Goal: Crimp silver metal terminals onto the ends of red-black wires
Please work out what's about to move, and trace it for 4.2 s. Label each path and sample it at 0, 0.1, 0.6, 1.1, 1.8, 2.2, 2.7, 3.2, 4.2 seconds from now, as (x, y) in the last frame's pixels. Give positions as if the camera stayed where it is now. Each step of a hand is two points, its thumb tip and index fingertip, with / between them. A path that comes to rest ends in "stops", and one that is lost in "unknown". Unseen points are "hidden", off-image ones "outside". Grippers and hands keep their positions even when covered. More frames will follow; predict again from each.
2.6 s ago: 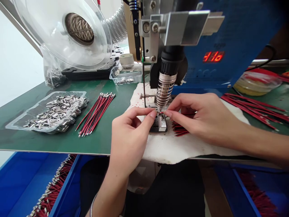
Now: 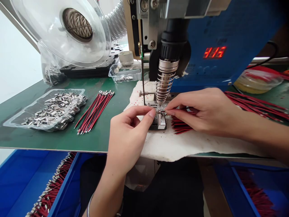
red-black wire: (177, 111) (177, 111) (177, 110) (177, 111) (182, 111) (183, 110) (186, 132) (129, 144) (94, 129)
silver metal terminal: (158, 112) (158, 111) (156, 112) (156, 112) (156, 112) (156, 111) (160, 131) (117, 99) hidden
left hand: (155, 110)/(154, 112) (155, 110)/(153, 111) (143, 104)/(151, 120) (144, 105)/(150, 122) (143, 106)/(150, 124) (141, 105)/(149, 123) (184, 137)/(186, 158) (129, 125)/(125, 141) (107, 111)/(94, 121)
right hand: (170, 113)/(167, 115) (170, 113)/(167, 115) (170, 112)/(167, 115) (171, 112)/(167, 114) (174, 113)/(172, 116) (175, 112)/(174, 117) (178, 133)/(181, 140) (186, 111)/(182, 115) (188, 115)/(188, 117)

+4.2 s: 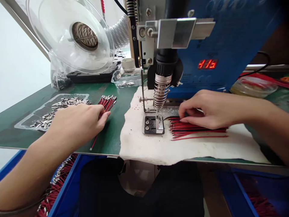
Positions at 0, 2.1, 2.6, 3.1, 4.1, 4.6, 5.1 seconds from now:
red-black wire: (98, 133) (105, 119) stops
silver metal terminal: hidden hidden (146, 109) (149, 112) (155, 116) stops
right hand: (185, 120)/(185, 122) (169, 119)/(164, 120) (164, 118)/(162, 119) (164, 118)/(163, 119) (166, 118)/(166, 121) (165, 117)/(166, 120) (163, 116)/(164, 120)

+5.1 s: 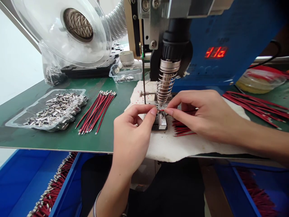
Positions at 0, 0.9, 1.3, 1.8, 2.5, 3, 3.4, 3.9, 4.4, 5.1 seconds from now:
left hand: (158, 109)/(157, 110) (157, 109)/(155, 110) (157, 110)/(155, 110) (156, 109)/(157, 110) (157, 109)/(156, 110) (156, 110)/(156, 112) (157, 110)/(156, 113) (158, 110)/(157, 112) (149, 103)/(146, 110) (150, 104)/(147, 122)
right hand: (166, 111)/(167, 114) (167, 111)/(167, 115) (168, 111)/(167, 115) (168, 111)/(167, 115) (168, 112)/(167, 115) (171, 112)/(166, 113) (172, 114)/(167, 114) stops

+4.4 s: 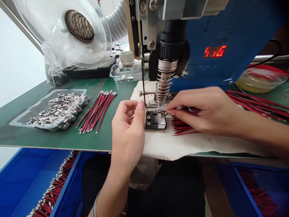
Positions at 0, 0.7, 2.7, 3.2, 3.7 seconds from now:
red-black wire: (177, 110) (177, 111) (185, 128) (172, 140) (101, 110)
silver metal terminal: (157, 112) (156, 112) (164, 125) (135, 110) (101, 73)
left hand: (148, 102)/(145, 110) (149, 103)/(146, 121) (182, 134)/(187, 142) (165, 127)/(162, 136) (108, 101)/(106, 100)
right hand: (171, 112)/(167, 114) (172, 112)/(167, 115) (176, 128)/(181, 134) (185, 123)/(176, 126) (187, 118)/(183, 120)

